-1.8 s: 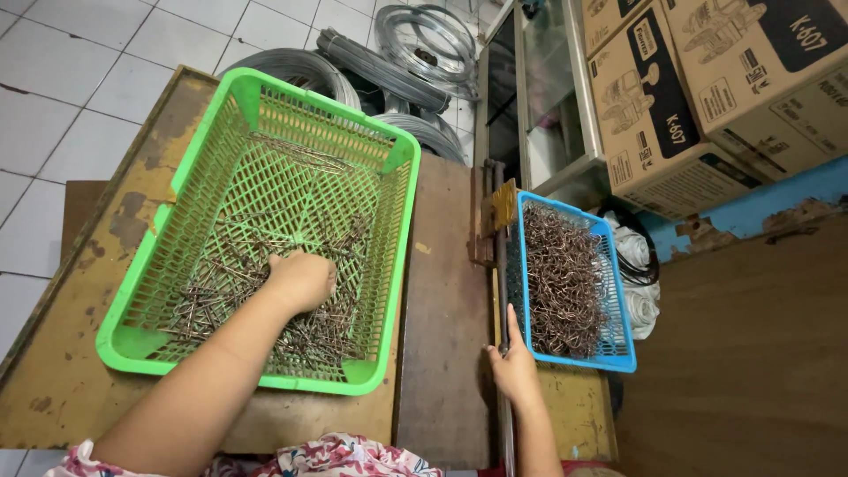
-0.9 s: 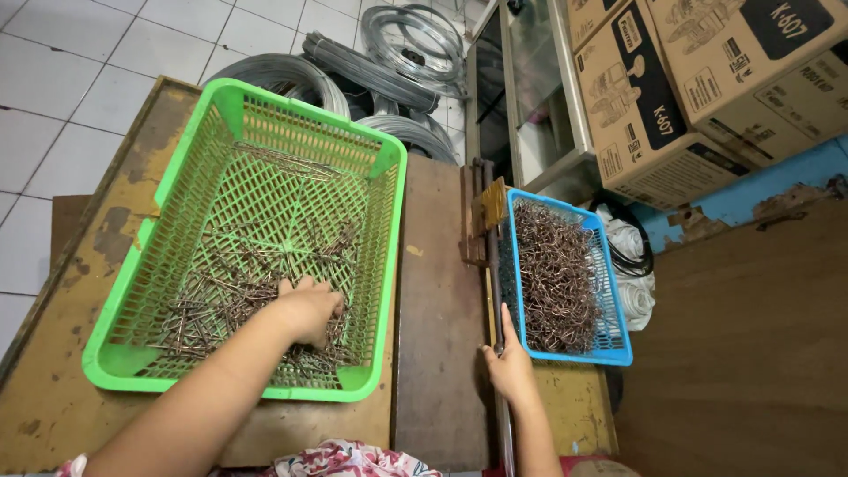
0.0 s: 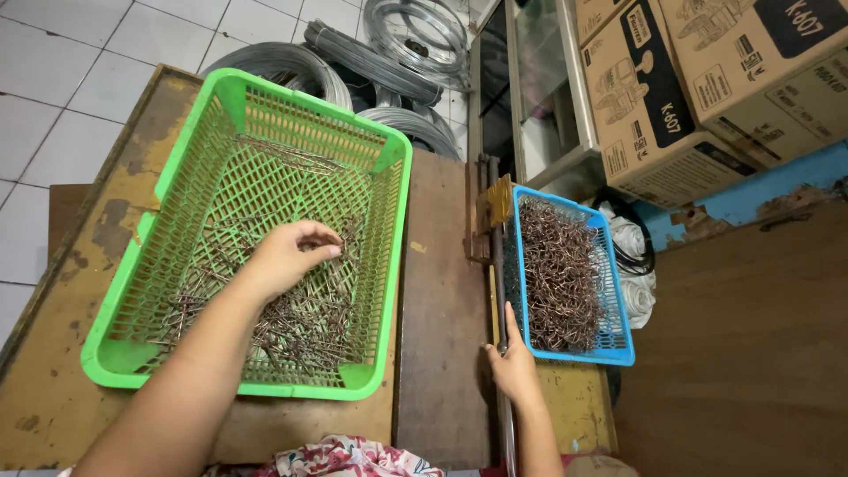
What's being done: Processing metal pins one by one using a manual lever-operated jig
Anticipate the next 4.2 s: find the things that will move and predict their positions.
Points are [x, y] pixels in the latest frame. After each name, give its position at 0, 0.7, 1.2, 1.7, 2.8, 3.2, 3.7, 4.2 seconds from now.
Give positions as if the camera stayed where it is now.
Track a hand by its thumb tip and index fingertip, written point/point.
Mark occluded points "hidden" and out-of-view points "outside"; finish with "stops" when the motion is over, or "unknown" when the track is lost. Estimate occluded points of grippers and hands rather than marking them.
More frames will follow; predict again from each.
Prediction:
left hand: [339, 252]/[343, 243] [288, 206]/[301, 207] [320, 229]/[309, 199] [316, 238]/[322, 217] [311, 249]/[317, 226] [313, 232]/[313, 225] [272, 291]/[285, 262] [264, 284]/[278, 291]

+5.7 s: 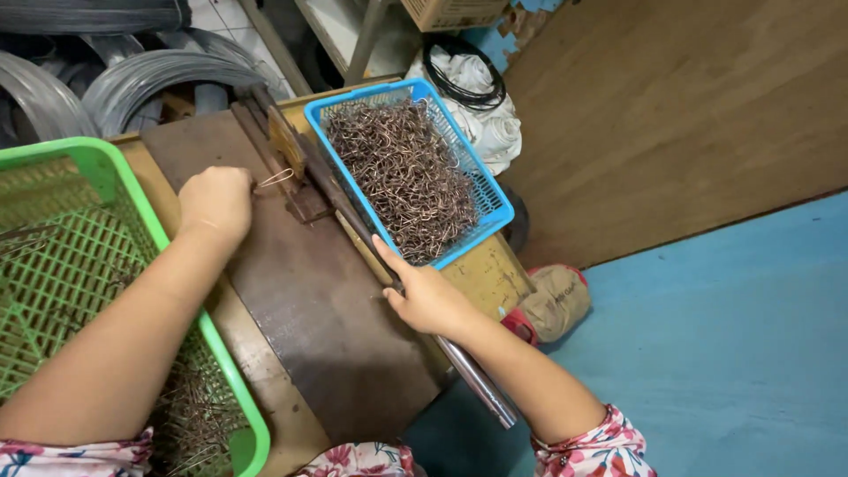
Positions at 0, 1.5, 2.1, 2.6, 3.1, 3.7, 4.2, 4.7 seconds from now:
bent copper-colored metal pin: [274, 179] [308, 166] [309, 166] [308, 166] [308, 165] [308, 165] [308, 165] hidden
left hand: [237, 187]/[244, 197] [286, 178]/[291, 172] [286, 178]/[290, 172] [286, 178]/[292, 173] [273, 185]/[263, 146] [439, 254]/[430, 214] [438, 252]/[430, 216] [435, 256]/[430, 223]
right hand: [387, 297]/[372, 240] [384, 300]/[373, 241] [380, 304]/[369, 246] [380, 303]/[370, 247] [376, 305]/[379, 246] [373, 302]/[382, 290] [369, 295]/[390, 303] [367, 295]/[382, 299]

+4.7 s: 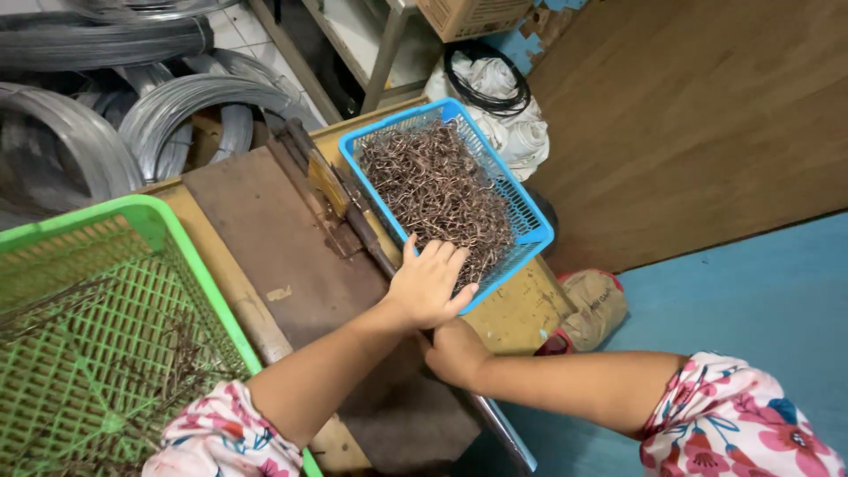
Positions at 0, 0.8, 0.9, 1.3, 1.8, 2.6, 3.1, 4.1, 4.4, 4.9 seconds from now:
long steel lever handle: [401, 289] [403, 288] [401, 288] [404, 287] [402, 295] [398, 300] [396, 301] [423, 296] [408, 299] [399, 294]
bent copper-colored metal pin: hidden hidden hidden hidden hidden hidden [320, 219] [349, 250] [340, 247] [373, 249]
left hand: [475, 289]/[467, 254] [472, 289]/[459, 259] [471, 292]/[462, 257] [469, 290]/[461, 257] [363, 213]/[356, 205] [310, 226]/[306, 222] [308, 226]/[303, 220] [331, 257]/[333, 260] [326, 265]/[326, 266] [347, 274]/[352, 273]
right hand: [407, 329]/[421, 331] [414, 325]/[411, 315] [409, 326]/[416, 325] [411, 329]/[415, 318] [410, 334]/[421, 309] [410, 348]/[404, 293] [413, 352]/[405, 295] [433, 348]/[418, 280] [422, 354]/[415, 290] [415, 343]/[410, 291]

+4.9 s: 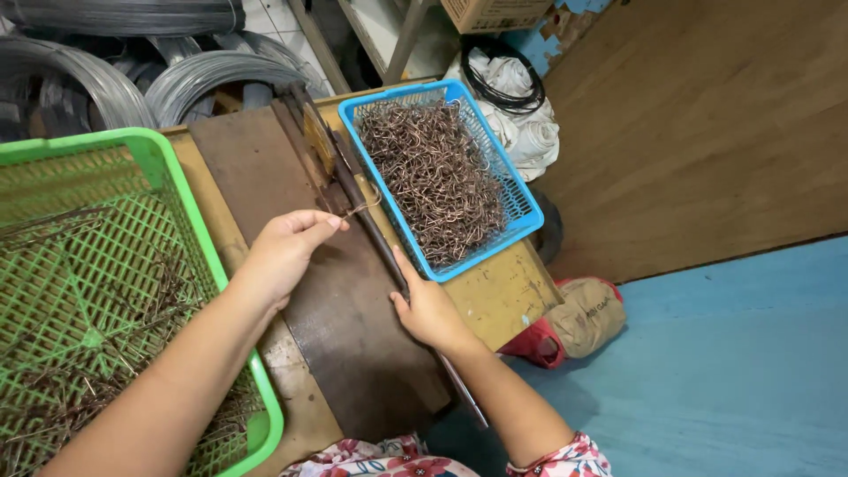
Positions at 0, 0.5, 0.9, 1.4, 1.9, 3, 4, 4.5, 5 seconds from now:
bent copper-colored metal pin: hidden hidden hidden hidden hidden hidden hidden [143, 286] [104, 291]
left hand: [332, 219]/[338, 220] [280, 291]/[260, 297] [338, 238]/[317, 176] [295, 296]/[278, 242] [208, 329]/[132, 289] [163, 343]/[165, 326] [139, 286]/[144, 280] [138, 299]/[138, 267] [123, 291]/[117, 253]

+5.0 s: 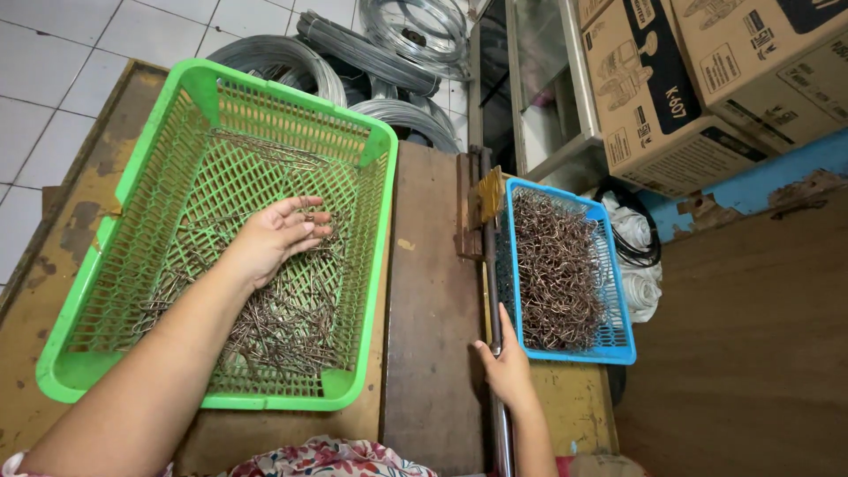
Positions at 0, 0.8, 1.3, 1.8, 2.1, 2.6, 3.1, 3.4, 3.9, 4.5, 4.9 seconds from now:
long steel lever handle: [494, 310] [493, 317] [507, 302] [515, 298] [514, 300] [510, 300] [507, 297] [502, 301] [498, 311] [493, 312] [488, 310]
bent copper-colored metal pin: [311, 220] [414, 229] [456, 214] [475, 215] [483, 215] [488, 215] [485, 215] [486, 220] [486, 220] [486, 220] hidden
left hand: [311, 227]/[321, 201] [369, 240]/[380, 234] [426, 224]/[437, 223] [439, 220]/[449, 218] [450, 216]/[458, 214] [453, 217]/[462, 215] [451, 219]/[461, 218] [449, 214]/[455, 197] [558, 336]/[562, 305] [553, 335]/[555, 310] [546, 336]/[554, 311]
right hand: [478, 342]/[501, 303] [477, 350]/[501, 305] [494, 352]/[513, 298] [506, 349]/[520, 299] [504, 347]/[520, 301] [500, 347]/[515, 301] [497, 342]/[511, 300] [496, 343]/[512, 303] [478, 340]/[489, 344] [478, 341]/[485, 345] [474, 339]/[475, 344]

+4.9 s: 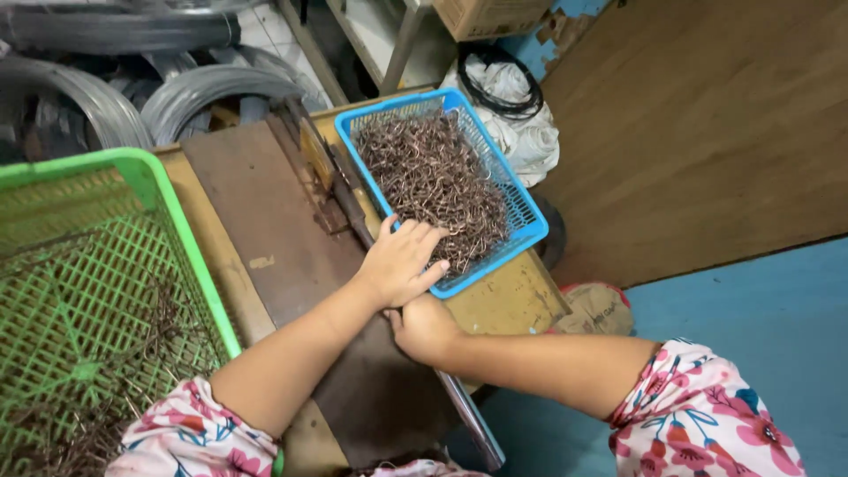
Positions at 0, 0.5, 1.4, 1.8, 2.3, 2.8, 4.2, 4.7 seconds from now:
bent copper-colored metal pin: hidden hidden hidden hidden [313, 196] [313, 195] [325, 204] [329, 283]
left hand: [447, 267]/[445, 235] [449, 268]/[449, 229] [382, 215]/[376, 192] [308, 197]/[296, 188] [302, 194]/[296, 188] [300, 192]/[295, 188] [300, 222]/[302, 221] [302, 235]/[305, 274]
right hand: [384, 307]/[392, 307] [396, 304]/[393, 298] [389, 306]/[403, 296] [387, 319]/[393, 262] [389, 323]/[387, 264] stops

